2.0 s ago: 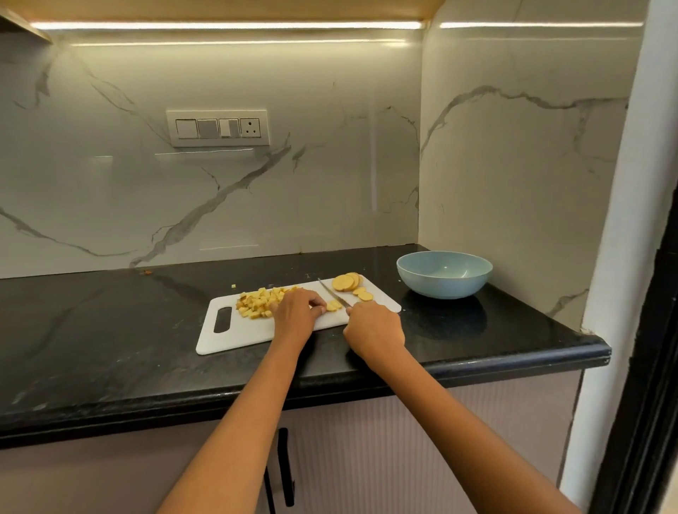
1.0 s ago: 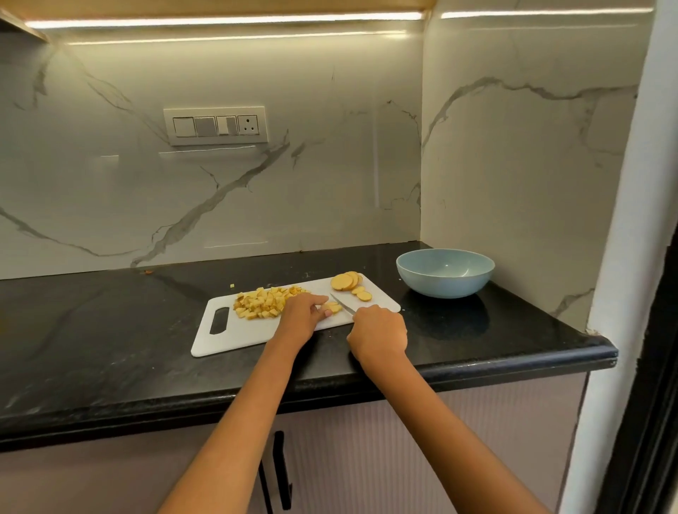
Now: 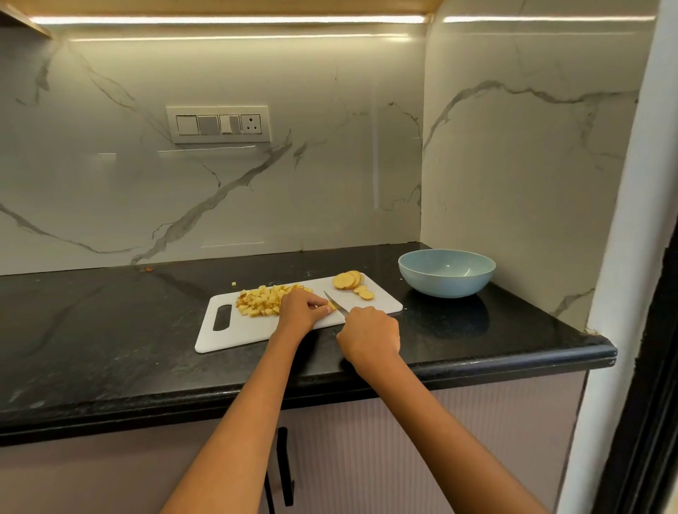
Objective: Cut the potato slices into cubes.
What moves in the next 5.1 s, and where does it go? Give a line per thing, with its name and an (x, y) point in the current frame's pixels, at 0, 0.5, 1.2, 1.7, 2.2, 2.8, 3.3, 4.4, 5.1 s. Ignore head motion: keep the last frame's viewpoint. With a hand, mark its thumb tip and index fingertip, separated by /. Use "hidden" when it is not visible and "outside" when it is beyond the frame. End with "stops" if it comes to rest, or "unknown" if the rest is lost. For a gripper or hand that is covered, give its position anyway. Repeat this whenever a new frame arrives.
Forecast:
kitchen knife: (338, 305) (332, 303) (332, 305) (333, 308) (328, 305) (329, 309) (336, 296) (332, 237) (348, 221)
left hand: (328, 306)/(324, 299) (326, 306)/(325, 300) (323, 307)/(320, 301) (323, 307)/(322, 301) (312, 305)/(312, 299) (320, 307)/(319, 303) (297, 292)/(311, 281) (341, 295)/(334, 294) (316, 283)/(313, 285)
right hand: (347, 321)/(353, 319) (342, 322)/(343, 315) (341, 319)/(348, 317) (343, 326)/(347, 324) (338, 322)/(344, 320) (343, 324)/(346, 322) (352, 300)/(360, 309) (348, 250)/(354, 271) (363, 239)/(363, 259)

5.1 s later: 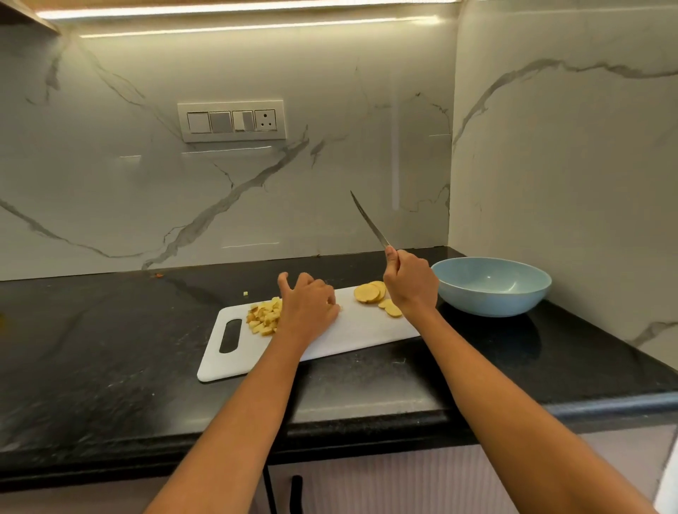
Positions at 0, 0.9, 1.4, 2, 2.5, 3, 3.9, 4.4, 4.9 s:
kitchen knife: (373, 226) (376, 214) (387, 216) (372, 297) (373, 314) (371, 318) (370, 328) (376, 319) (359, 320)
stack of large round potato slices: (367, 293) (367, 291) (356, 286) (363, 322) (364, 325) (359, 327) stops
left hand: (336, 297)/(332, 298) (376, 297)/(368, 276) (366, 301)/(363, 271) (371, 320)/(363, 300) (361, 321)/(357, 310) (362, 322)/(351, 311) (362, 321)/(351, 312) (354, 321)/(347, 313) (355, 321)/(349, 317)
right hand: (390, 247)/(390, 269) (392, 237)/(392, 260) (401, 239)/(397, 257) (394, 314)/(396, 319) (391, 325)/(391, 328) (383, 330)/(390, 334) (380, 345)/(383, 339) (385, 342)/(392, 336) (372, 336)/(377, 333)

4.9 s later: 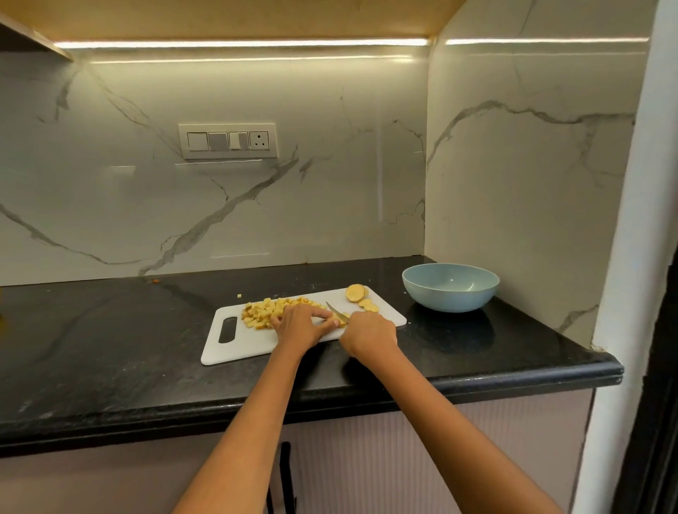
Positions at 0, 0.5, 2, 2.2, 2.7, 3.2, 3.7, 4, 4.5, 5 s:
kitchen knife: (339, 314) (344, 317) (337, 319) (337, 320) (341, 324) (362, 286) (360, 286) (364, 309) (350, 314) (351, 316)
left hand: (337, 317)/(331, 314) (334, 316)/(331, 312) (317, 311)/(323, 311) (323, 314)/(326, 313) (324, 311)/(327, 311) (325, 315)/(335, 298) (338, 322)/(347, 310) (334, 319)/(326, 303) (334, 319)/(327, 307) (332, 321)/(328, 313)
right hand: (350, 326)/(354, 326) (358, 333)/(361, 332) (348, 334)/(355, 331) (347, 335)/(354, 333) (353, 338)/(357, 335) (376, 310)/(373, 312) (375, 304)/(373, 311) (372, 325)/(376, 324) (360, 327)/(363, 325) (359, 330)/(364, 327)

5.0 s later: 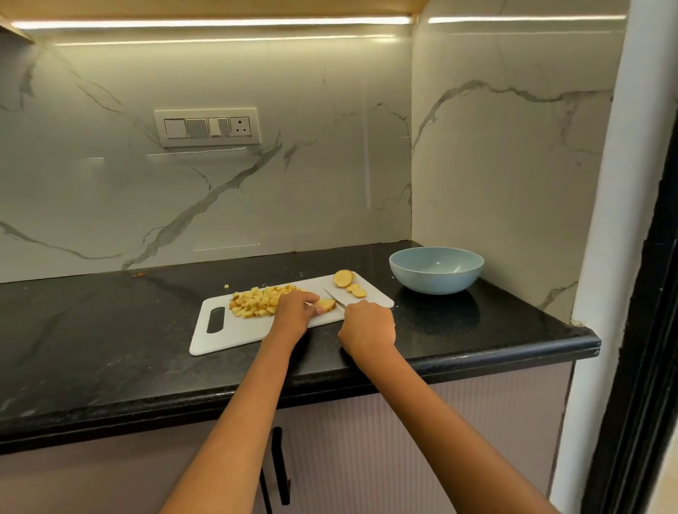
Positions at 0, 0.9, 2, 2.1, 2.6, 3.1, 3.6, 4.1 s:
kitchen knife: (338, 301) (339, 301) (332, 304) (334, 301) (329, 303) (328, 305) (327, 303) (318, 305)
left hand: (320, 308)/(316, 300) (328, 305)/(325, 309) (326, 308)/(318, 321) (328, 306)/(323, 312) (320, 308)/(315, 309) (319, 307)/(319, 317) (302, 304)/(314, 303) (316, 307)/(315, 304)
right hand: (347, 315)/(352, 312) (347, 317)/(352, 314) (346, 322)/(349, 318) (348, 319)/(350, 317) (338, 320)/(345, 316) (340, 324)/(344, 319) (338, 322)/(346, 320) (330, 321)/(335, 316)

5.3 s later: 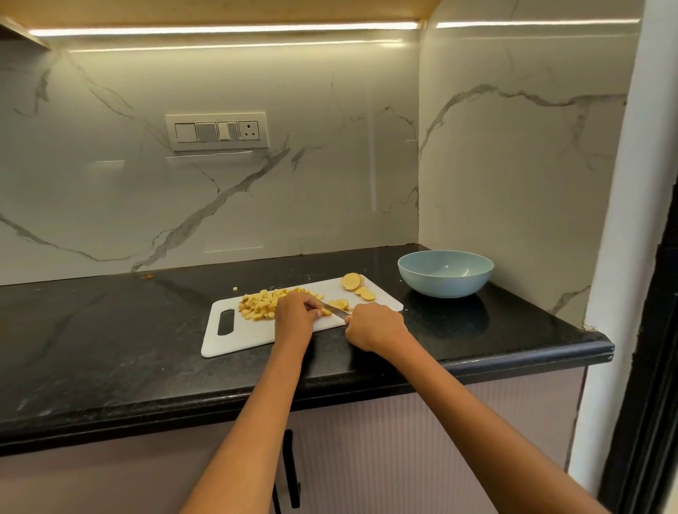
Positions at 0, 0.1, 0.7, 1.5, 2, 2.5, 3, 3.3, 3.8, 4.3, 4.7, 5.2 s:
kitchen knife: (335, 311) (336, 309) (332, 313) (338, 277) (318, 291) (344, 249) (348, 231) (351, 231) (363, 223) (368, 215) (367, 219) (351, 281)
stack of large round potato slices: (336, 306) (336, 306) (336, 305) (324, 287) (324, 287) (324, 287) (324, 287) (324, 287) (324, 287) hidden hidden hidden
small potato slice: (368, 296) (368, 296) (368, 296) (368, 296) (368, 296) (368, 296) (368, 296) (368, 296) (368, 296) (368, 294) (359, 299) (346, 306)
left hand: (320, 311)/(321, 306) (319, 311)/(321, 306) (320, 310)/(320, 306) (311, 304)/(318, 298) (280, 275)/(278, 275) (328, 286)/(325, 279) (331, 288)/(327, 288) (291, 273)/(303, 274) (299, 278)/(310, 280) (371, 288)/(368, 284) (359, 296)/(360, 299) (343, 300)/(343, 300)
right hand: (346, 321)/(355, 324) (347, 320)/(355, 324) (340, 324)/(346, 319) (356, 297)/(356, 303) (335, 295)/(349, 313) (360, 264)/(364, 281) (361, 248)/(365, 266) (365, 249)/(368, 266) (374, 243)/(373, 265) (376, 237)/(371, 257) (376, 239)/(371, 259) (370, 297)/(370, 301)

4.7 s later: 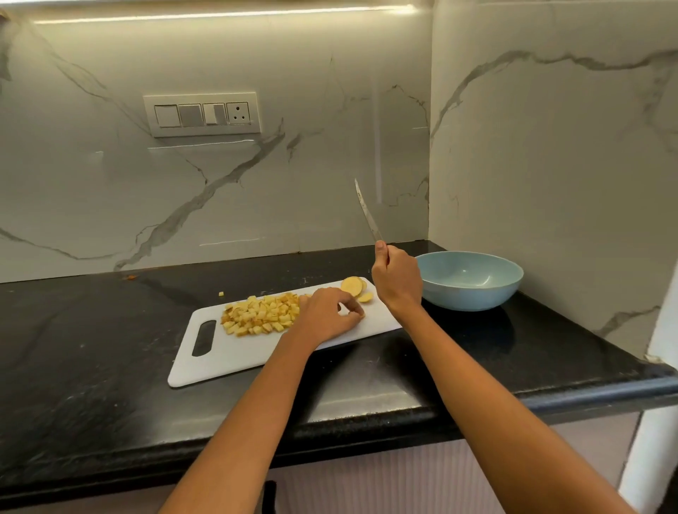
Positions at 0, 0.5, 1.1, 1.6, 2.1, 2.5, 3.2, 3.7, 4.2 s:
kitchen knife: (370, 216) (351, 291) (353, 321) (350, 321) (358, 314) (354, 324) (345, 321) (358, 302) (360, 292)
small potato slice: (360, 310) (345, 319) (344, 320) (343, 322) (343, 321) (343, 321) (341, 323) (347, 318) (347, 319)
left hand: (360, 307)/(361, 311) (341, 313)/(341, 312) (337, 315)/(339, 316) (339, 315)/(338, 316) (335, 316)/(338, 314) (336, 318)/(341, 319) (335, 317)/(339, 317) (338, 312)/(339, 313) (337, 313)/(353, 307)
right hand: (380, 240)/(375, 264) (373, 310)/(373, 314) (369, 330)/(374, 333) (363, 336)/(368, 331) (371, 331)/(376, 330) (367, 335)/(373, 337) (357, 332)/(363, 331) (376, 321)/(381, 325) (377, 312)/(380, 315)

